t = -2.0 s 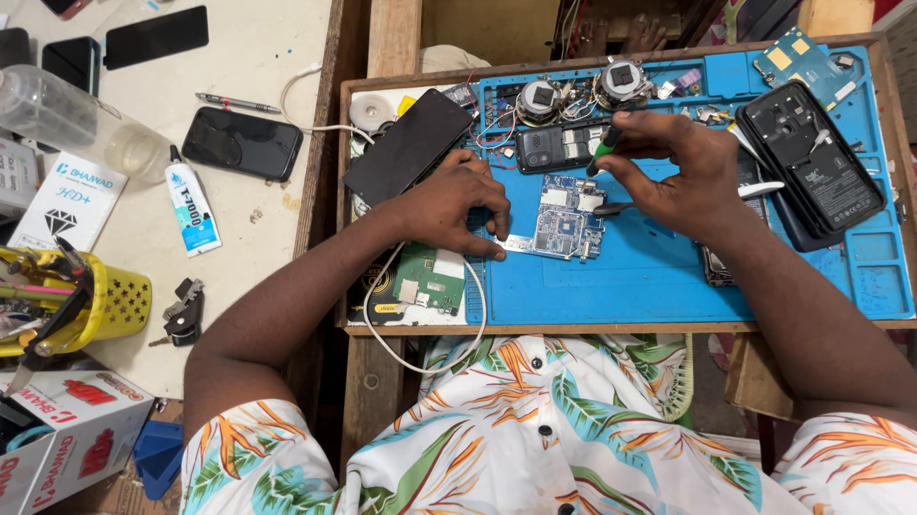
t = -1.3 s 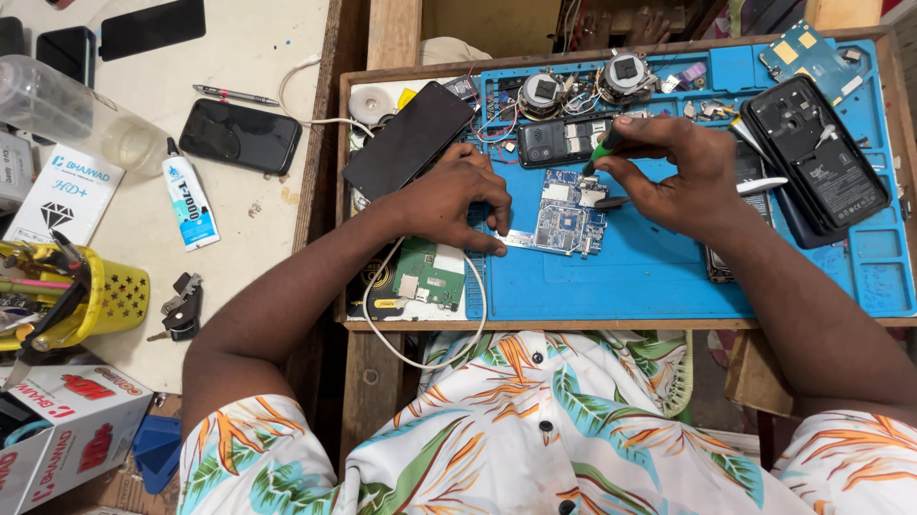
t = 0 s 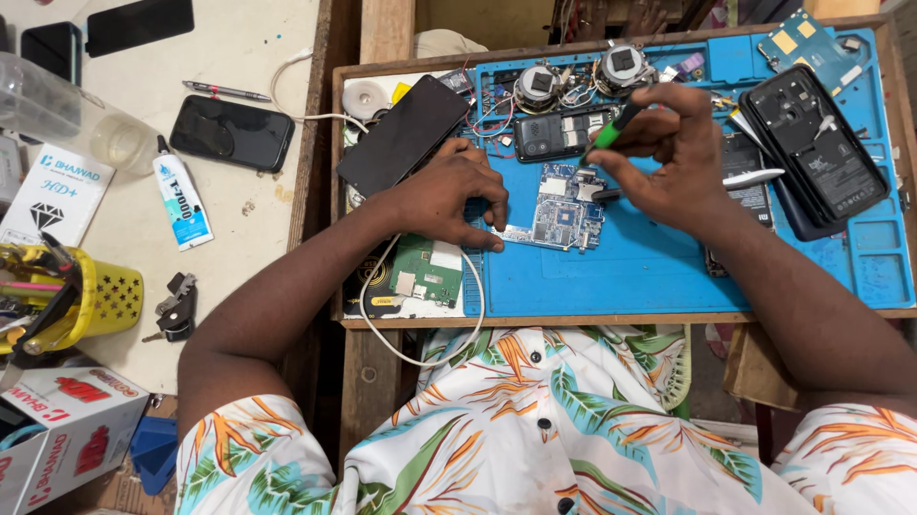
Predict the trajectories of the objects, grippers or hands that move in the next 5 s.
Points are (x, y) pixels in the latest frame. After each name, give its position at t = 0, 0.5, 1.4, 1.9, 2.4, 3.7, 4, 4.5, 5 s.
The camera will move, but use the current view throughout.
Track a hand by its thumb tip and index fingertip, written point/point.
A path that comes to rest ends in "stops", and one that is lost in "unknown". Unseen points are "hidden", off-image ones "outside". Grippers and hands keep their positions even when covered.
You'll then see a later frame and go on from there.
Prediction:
green and black screwdriver: (608, 136) (612, 119) (590, 164) (606, 147) (585, 179) (597, 161) (593, 147) (590, 144) (569, 163)
right hand: (595, 154)/(636, 98) (598, 143)/(640, 87) (594, 185)/(608, 114) (597, 180)/(610, 104) (591, 200)/(594, 128) (600, 189)/(599, 117) (595, 178)/(591, 107) (590, 170)/(609, 92) (575, 182)/(591, 112)

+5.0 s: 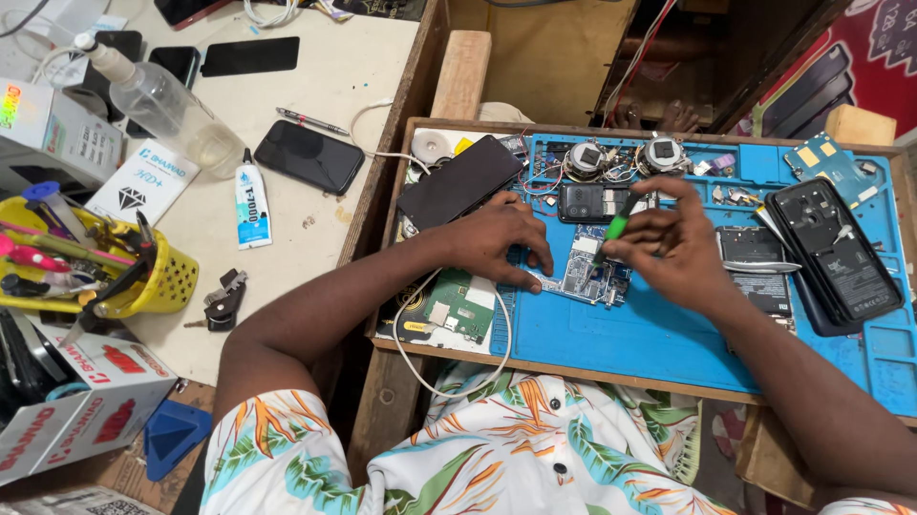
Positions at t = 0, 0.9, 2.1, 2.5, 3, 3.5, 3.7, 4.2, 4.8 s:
green and black screwdriver: (616, 227) (623, 225) (656, 191) (647, 197) (638, 200) (625, 206) (628, 208) (626, 211) (621, 211)
right hand: (619, 245)/(643, 187) (623, 247)/(647, 188) (645, 212)/(686, 163) (633, 212)/(679, 168) (633, 214)/(672, 170) (625, 223)/(661, 181) (624, 224)/(659, 181) (621, 227)/(654, 185) (620, 227)/(652, 186)

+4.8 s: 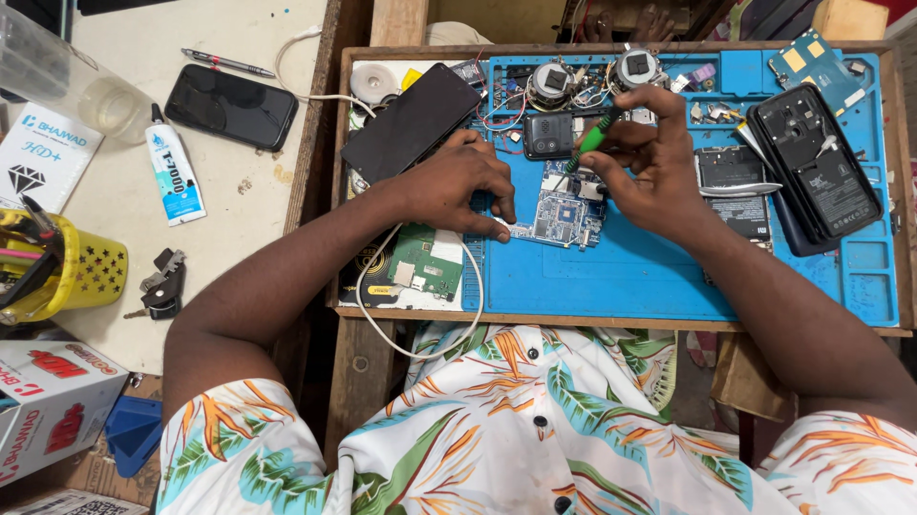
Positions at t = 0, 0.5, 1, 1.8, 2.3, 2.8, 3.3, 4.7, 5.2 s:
green and black screwdriver: (590, 140) (595, 141) (590, 144) (587, 155) (588, 159) (590, 151) (590, 149) stops

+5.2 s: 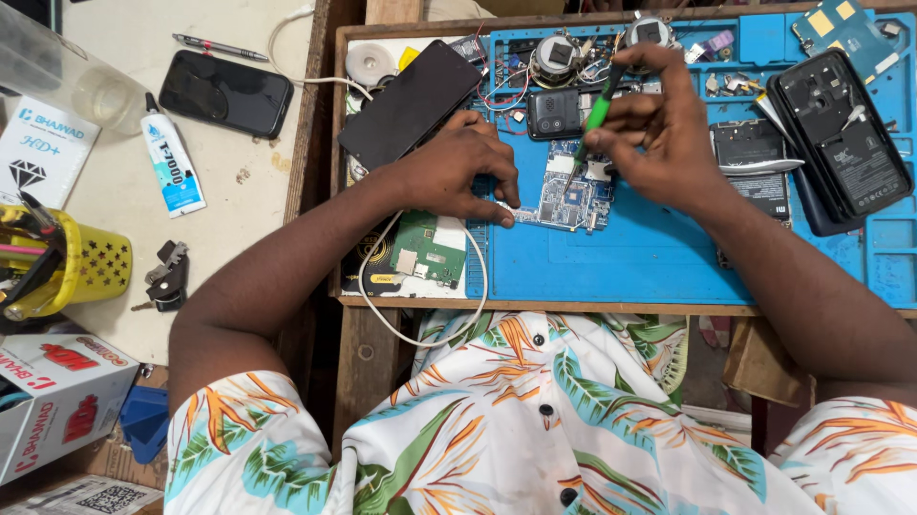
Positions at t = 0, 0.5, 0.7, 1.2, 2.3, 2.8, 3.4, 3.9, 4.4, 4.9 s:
green and black screwdriver: (598, 114) (597, 108) (602, 104) (594, 119) (603, 121) (607, 122) (607, 105) (601, 118) (590, 136) (626, 104)
right hand: (595, 140)/(619, 67) (598, 130)/(626, 55) (597, 131)/(625, 58) (600, 133)/(625, 56) (611, 142)/(626, 64) (616, 138)/(638, 60) (602, 137)/(627, 60) (600, 141)/(633, 64) (597, 153)/(620, 79) (622, 121)/(658, 53)

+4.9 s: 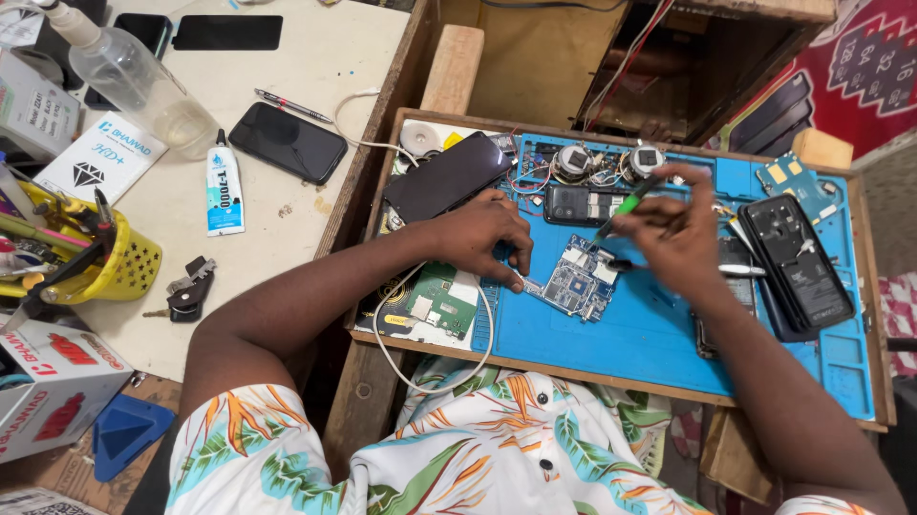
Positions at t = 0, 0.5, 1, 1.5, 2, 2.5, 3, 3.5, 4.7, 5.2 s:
green and black screwdriver: (628, 206) (624, 210) (617, 221) (634, 203) (612, 230) (619, 226) (631, 212) (611, 231) (602, 234) (612, 228)
left hand: (515, 296)/(515, 276) (517, 294)/(518, 274) (517, 294)/(518, 274) (516, 294)/(515, 276) (508, 311)/(510, 289) (514, 308)/(512, 291) (513, 308)/(509, 294) stops
right hand: (623, 219)/(655, 172) (617, 227)/(644, 174) (602, 250)/(634, 182) (610, 241)/(649, 167) (600, 275)/(621, 190) (604, 264)/(628, 184) (609, 243)/(649, 178) (602, 257)/(636, 189) (593, 266)/(620, 196) (599, 258)/(628, 191)

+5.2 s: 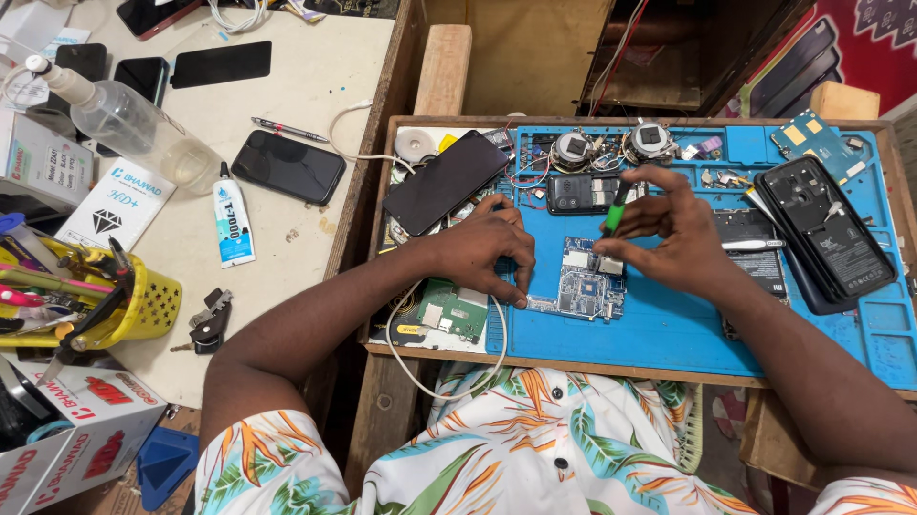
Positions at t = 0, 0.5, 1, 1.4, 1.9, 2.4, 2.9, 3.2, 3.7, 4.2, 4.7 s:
green and black screwdriver: (613, 217) (619, 215) (612, 224) (612, 223) (595, 242) (595, 238) (609, 221) (595, 240) stops
right hand: (603, 250)/(626, 178) (605, 250)/(628, 177) (600, 257)/(622, 184) (601, 255)/(625, 182) (595, 271)/(605, 195) (594, 268)/(604, 192) (603, 255)/(616, 182) (598, 269)/(605, 195) (596, 272)/(604, 197) (597, 269)/(602, 190) (600, 265)/(610, 190)

